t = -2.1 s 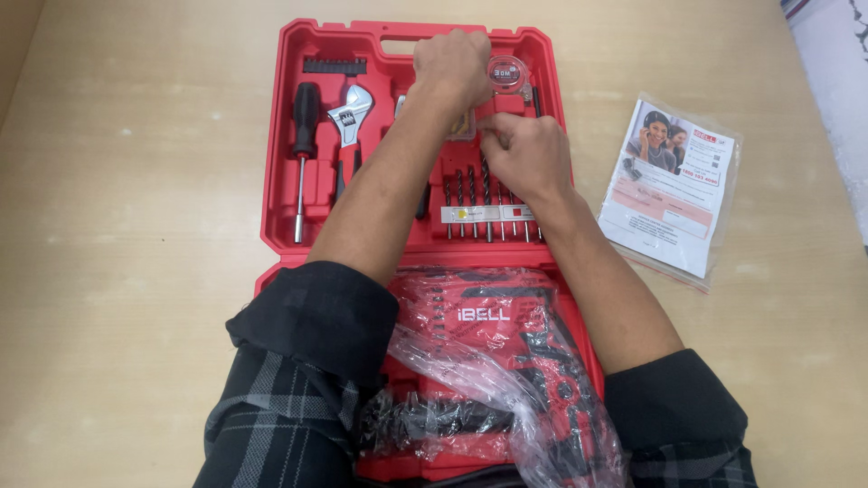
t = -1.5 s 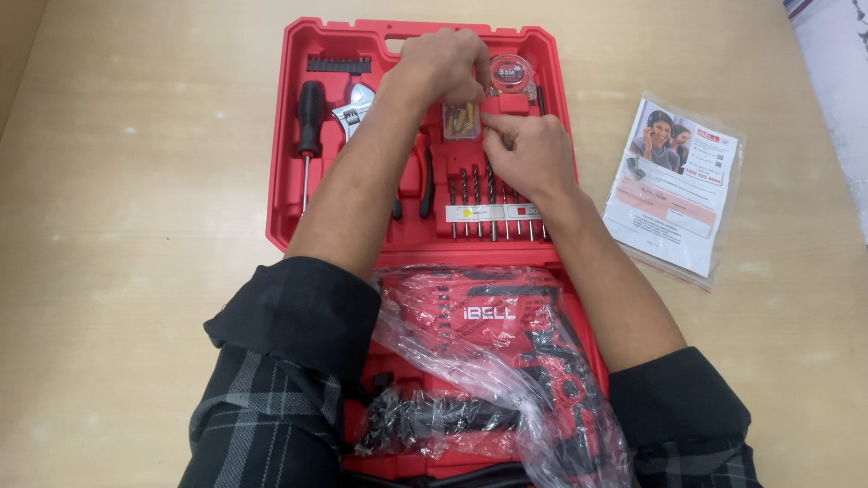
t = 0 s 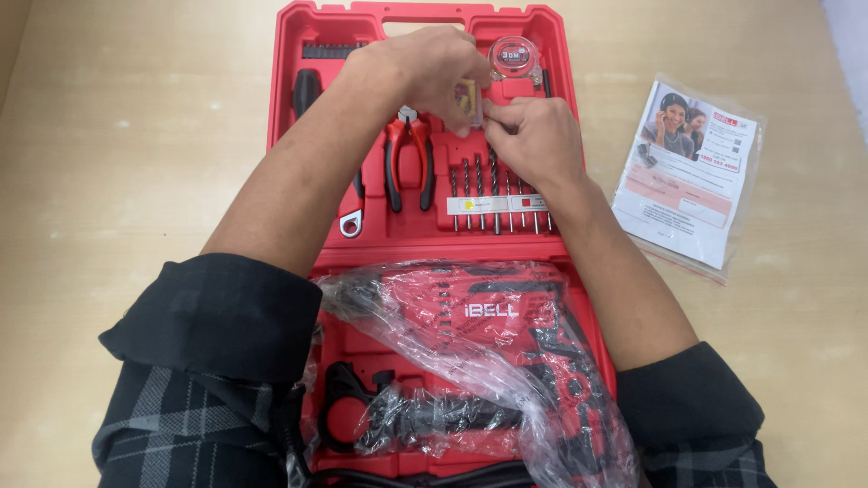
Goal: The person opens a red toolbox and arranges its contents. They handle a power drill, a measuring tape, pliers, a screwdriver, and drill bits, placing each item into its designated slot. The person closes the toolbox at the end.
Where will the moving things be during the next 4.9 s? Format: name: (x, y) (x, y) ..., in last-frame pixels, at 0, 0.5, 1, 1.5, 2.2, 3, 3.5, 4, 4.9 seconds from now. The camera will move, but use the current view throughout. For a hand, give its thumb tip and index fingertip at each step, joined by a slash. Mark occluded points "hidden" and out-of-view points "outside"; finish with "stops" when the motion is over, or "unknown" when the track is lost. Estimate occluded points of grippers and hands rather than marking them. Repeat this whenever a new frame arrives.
right hand: (488, 120)/(481, 104) (493, 124)/(484, 114) (489, 132)/(481, 123) (486, 129)/(479, 120) (485, 126)/(479, 99) (488, 119)/(480, 100) (487, 116)/(479, 101) (488, 116)/(482, 104) (490, 117)/(486, 106)

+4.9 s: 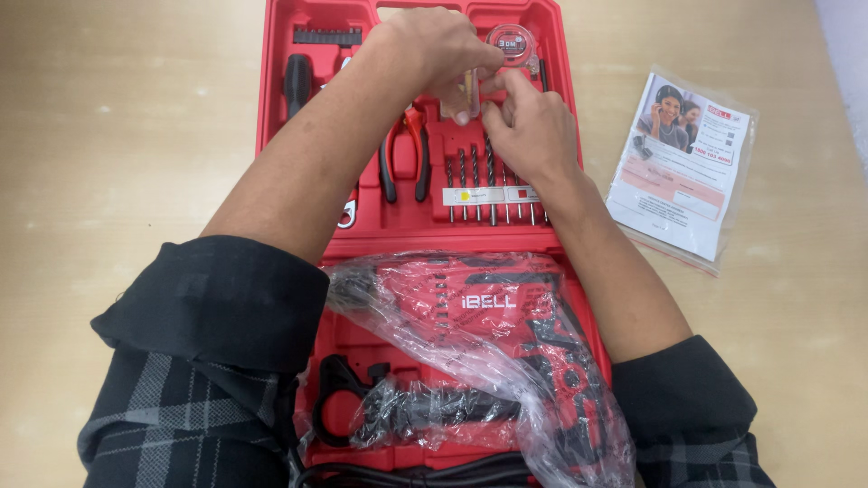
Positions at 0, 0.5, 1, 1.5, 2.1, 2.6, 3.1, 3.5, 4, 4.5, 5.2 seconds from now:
left hand: (452, 124)/(477, 73) (460, 126)/(482, 68) (462, 124)/(485, 66) (460, 122)/(484, 68) (468, 122)/(482, 76) (533, 91)/(542, 19) (518, 100)/(518, 8) (390, 84)/(392, 24) (320, 121)/(298, 45) (324, 118)/(308, 57) (286, 136)/(279, 85)
right hand: (492, 105)/(488, 94) (491, 107)/(486, 96) (494, 103)/(488, 97) (485, 115)/(487, 110) (570, 103)/(576, 75) (573, 113)/(577, 82) (572, 111)/(574, 81) (573, 108)/(579, 77) (535, 121)/(556, 75) (525, 153)/(544, 76) (564, 159)/(551, 106)

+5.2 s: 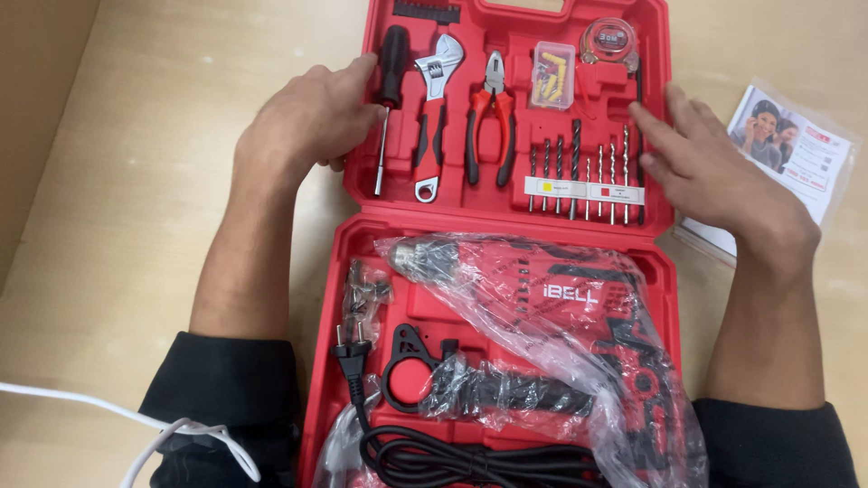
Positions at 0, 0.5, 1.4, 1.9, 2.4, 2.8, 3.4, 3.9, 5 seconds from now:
pliers with red and black handles: (491, 115) (491, 115) (491, 115) (491, 115) (491, 115) (491, 115) (491, 115) (491, 115) (489, 82)
left hand: (369, 115)/(366, 65) (379, 100)/(379, 51) (409, 128)/(394, 71) (399, 193)/(389, 70) (392, 181)/(405, 85) (352, 165)/(401, 165) (369, 175)/(391, 178) (375, 125)/(401, 127) (443, 87)/(485, 67)
right hand: (638, 165)/(631, 110) (661, 131)/(664, 83) (611, 168)/(618, 116) (602, 230)/(609, 136) (607, 205)/(616, 134) (613, 200)/(617, 135) (612, 200)/(619, 135) (615, 195)/(618, 134) (589, 186)/(597, 127)

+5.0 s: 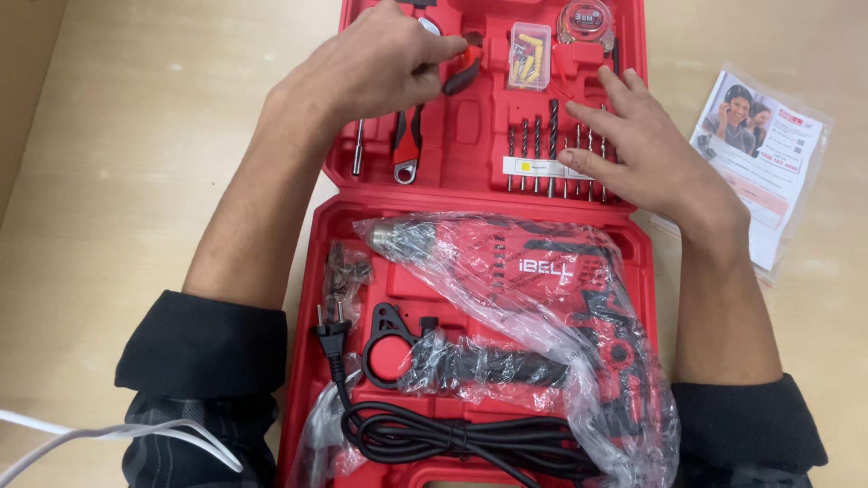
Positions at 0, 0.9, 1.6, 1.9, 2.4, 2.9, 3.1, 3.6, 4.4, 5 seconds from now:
pliers with red and black handles: (464, 62) (578, 62) (563, 53) (548, 83) (484, 103) (463, 98) (466, 104) (459, 102) (462, 97) (466, 97)
left hand: (420, 71)/(461, 50) (489, 140)/(529, 25) (500, 138)/(500, 69) (520, 166)/(523, 124) (448, 116)/(437, 120) (456, 120)/(442, 112) (461, 123)/(441, 89) (453, 177)/(462, 63) (453, 174)/(466, 65) (456, 171)/(468, 61)
right hand: (568, 164)/(574, 107) (575, 118)/(542, 117) (591, 100)/(577, 68) (547, 118)/(537, 97) (509, 125)/(495, 115) (475, 110)/(493, 116) (480, 124)/(498, 104) (473, 176)/(488, 85) stops

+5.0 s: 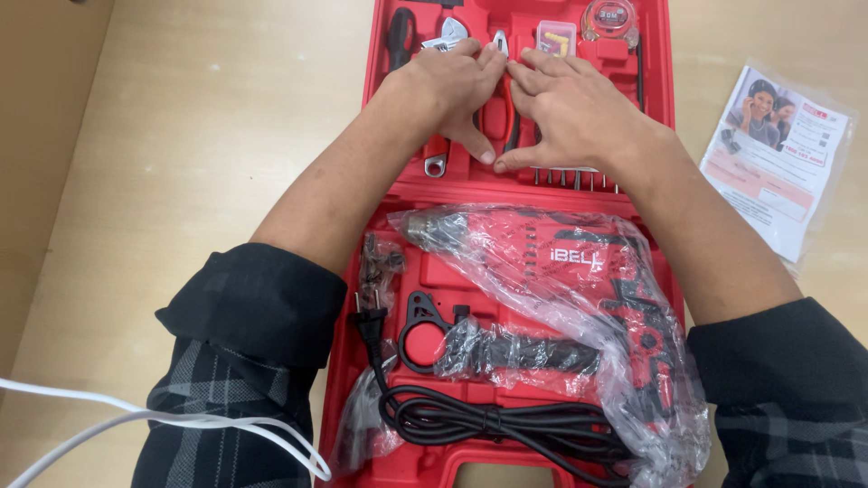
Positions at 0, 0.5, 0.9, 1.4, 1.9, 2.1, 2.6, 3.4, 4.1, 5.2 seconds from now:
left hand: (478, 168)/(491, 58) (481, 171)/(495, 58) (488, 152)/(494, 72) (436, 230)/(442, 152) (439, 181)/(443, 135) (447, 117)/(457, 84) (422, 204)/(438, 140) (404, 213)/(421, 151) (407, 215)/(426, 154) (483, 154)/(484, 112)
right hand: (502, 174)/(517, 80) (499, 170)/(517, 77) (507, 155)/(517, 82) (593, 220)/(576, 162) (597, 185)/(582, 164) (600, 176)/(585, 157) (655, 179)/(661, 122) (649, 122)/(653, 90) (578, 64)/(577, 47) (593, 112)/(585, 90)

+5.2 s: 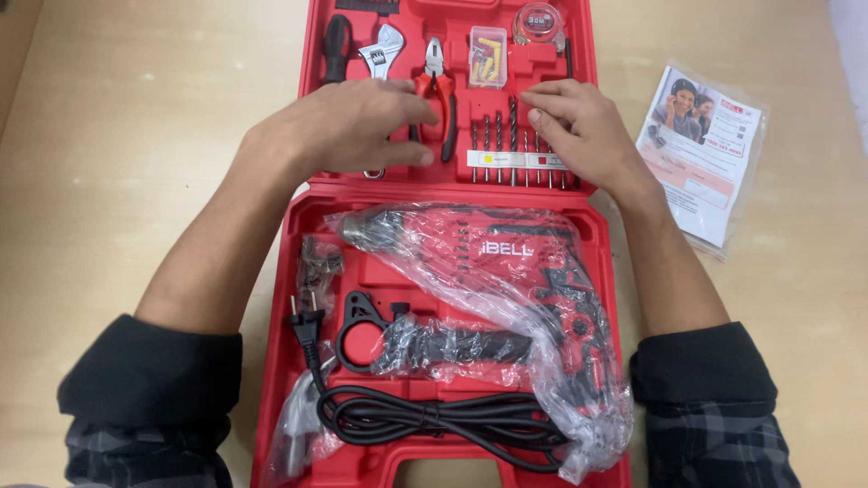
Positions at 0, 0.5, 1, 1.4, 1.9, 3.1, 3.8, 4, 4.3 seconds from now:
left hand: (427, 158)/(429, 119) (525, 87)/(511, 21) (514, 81)/(512, 35) (511, 71)/(505, 63) (508, 92)/(511, 82) (570, 26)/(559, 11) (559, 50)/(547, 35) (529, 50)/(547, 36) (423, 75)/(433, 26)
right hand: (534, 117)/(526, 97) (537, 114)/(531, 96) (542, 110)/(536, 93) (547, 109)/(541, 90) (550, 111)/(545, 92) (565, 108)/(563, 67) (567, 108)/(562, 68) (579, 107)/(567, 65) (607, 97)/(609, 51)

